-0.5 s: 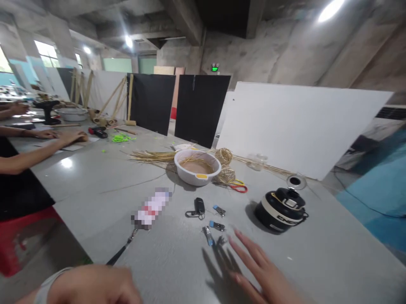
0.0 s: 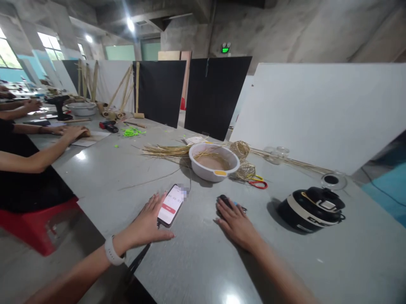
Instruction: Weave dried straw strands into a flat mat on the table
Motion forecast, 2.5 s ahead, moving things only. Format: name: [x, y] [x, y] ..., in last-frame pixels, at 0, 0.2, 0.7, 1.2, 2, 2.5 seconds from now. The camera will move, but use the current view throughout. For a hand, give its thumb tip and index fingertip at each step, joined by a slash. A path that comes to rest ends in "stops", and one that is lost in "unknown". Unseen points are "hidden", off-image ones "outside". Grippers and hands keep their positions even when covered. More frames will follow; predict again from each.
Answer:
black car key fob with keyring: [225, 201] [244, 209] [249, 209] [249, 209] [249, 209] hidden
metal clip with blue tip: [242, 209] [244, 209] [251, 209] [251, 209] [251, 209] hidden
right hand: [218, 220]/[215, 205] [238, 229]/[236, 211] [230, 272]/[223, 243] [196, 265]/[190, 237] [241, 234]/[237, 221] [239, 195]/[236, 197]

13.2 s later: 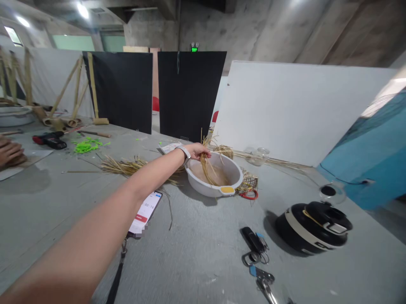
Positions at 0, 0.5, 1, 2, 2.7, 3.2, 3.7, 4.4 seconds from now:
black car key fob with keyring: [252, 241] [252, 241] [252, 241] [265, 224] [266, 218] [354, 259] hidden hidden
metal clip with blue tip: [268, 293] [268, 293] [268, 293] [268, 293] [268, 293] [268, 293] [268, 293] [278, 243]
bundle of soaked straw strands: [206, 165] [211, 155] [219, 133] [222, 137] [222, 145] [222, 149] [222, 152] [224, 152]
left hand: [215, 146]/[215, 150] [219, 133]/[219, 134] [232, 103]/[230, 102] [232, 106]/[233, 107] [233, 119]/[233, 121] [230, 122]/[234, 123] [233, 125]/[234, 128] [235, 128]/[237, 131]

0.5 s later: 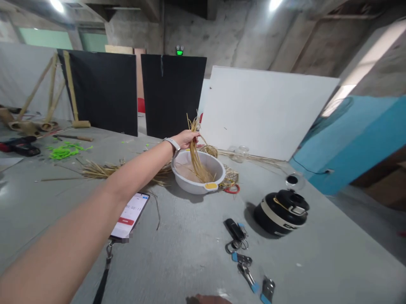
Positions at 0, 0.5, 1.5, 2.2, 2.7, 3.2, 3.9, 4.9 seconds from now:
black car key fob with keyring: [234, 231] [234, 231] [245, 214] [245, 208] [315, 235] hidden hidden hidden
metal clip with blue tip: [248, 278] [248, 278] [248, 278] [248, 278] [248, 278] [248, 278] [256, 230] [250, 217]
bundle of soaked straw strands: [195, 154] [201, 133] [203, 137] [203, 144] [204, 147] [204, 151] stops
left hand: [202, 133]/[201, 134] [210, 105]/[208, 104] [210, 109]/[210, 109] [211, 120]/[212, 121] [210, 123]/[213, 124] [213, 126]/[213, 128] [215, 128]/[215, 130] [212, 131]/[214, 133]

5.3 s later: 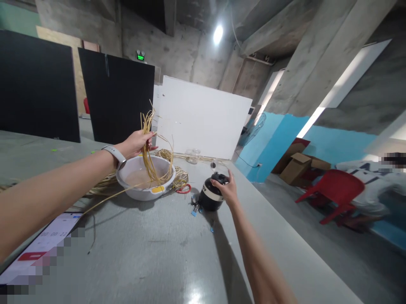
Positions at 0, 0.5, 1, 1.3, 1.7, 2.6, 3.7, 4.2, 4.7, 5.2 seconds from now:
metal clip with blue tip: [212, 225] [212, 225] [212, 223] [201, 207] hidden hidden hidden hidden hidden hidden
bundle of soaked straw strands: [147, 155] [149, 154] [148, 155] [147, 156] [148, 155] [202, 174] [157, 242] stops
black jug with cream band: [213, 193] [211, 188] [209, 183] stops
red and yellow handled scissors: [184, 189] [184, 189] [184, 189] [184, 189] [184, 189] [184, 189] [184, 189] [181, 188] [176, 185] [176, 185]
small woven straw basket: [181, 179] [181, 179] [181, 179] [181, 179] [181, 179] [181, 179] [181, 179] [181, 179] [181, 179] [180, 169]
left hand: [154, 133]/[155, 135] [155, 130]/[153, 132] [152, 131]/[153, 133] [152, 132]/[151, 134] [149, 129]/[149, 131] [195, 201]/[195, 201] outside/[161, 279] [138, 180]/[144, 189] [141, 177]/[141, 177] [140, 177]/[141, 177]

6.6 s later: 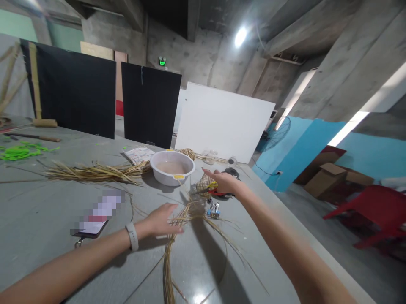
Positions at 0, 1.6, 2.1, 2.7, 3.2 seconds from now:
red and yellow handled scissors: [214, 188] hidden hidden [259, 252] [267, 261]
left hand: [181, 230]/[179, 207] [146, 227]/[151, 204] [97, 230]/[79, 208] [97, 224]/[77, 203] [94, 220]/[74, 207]

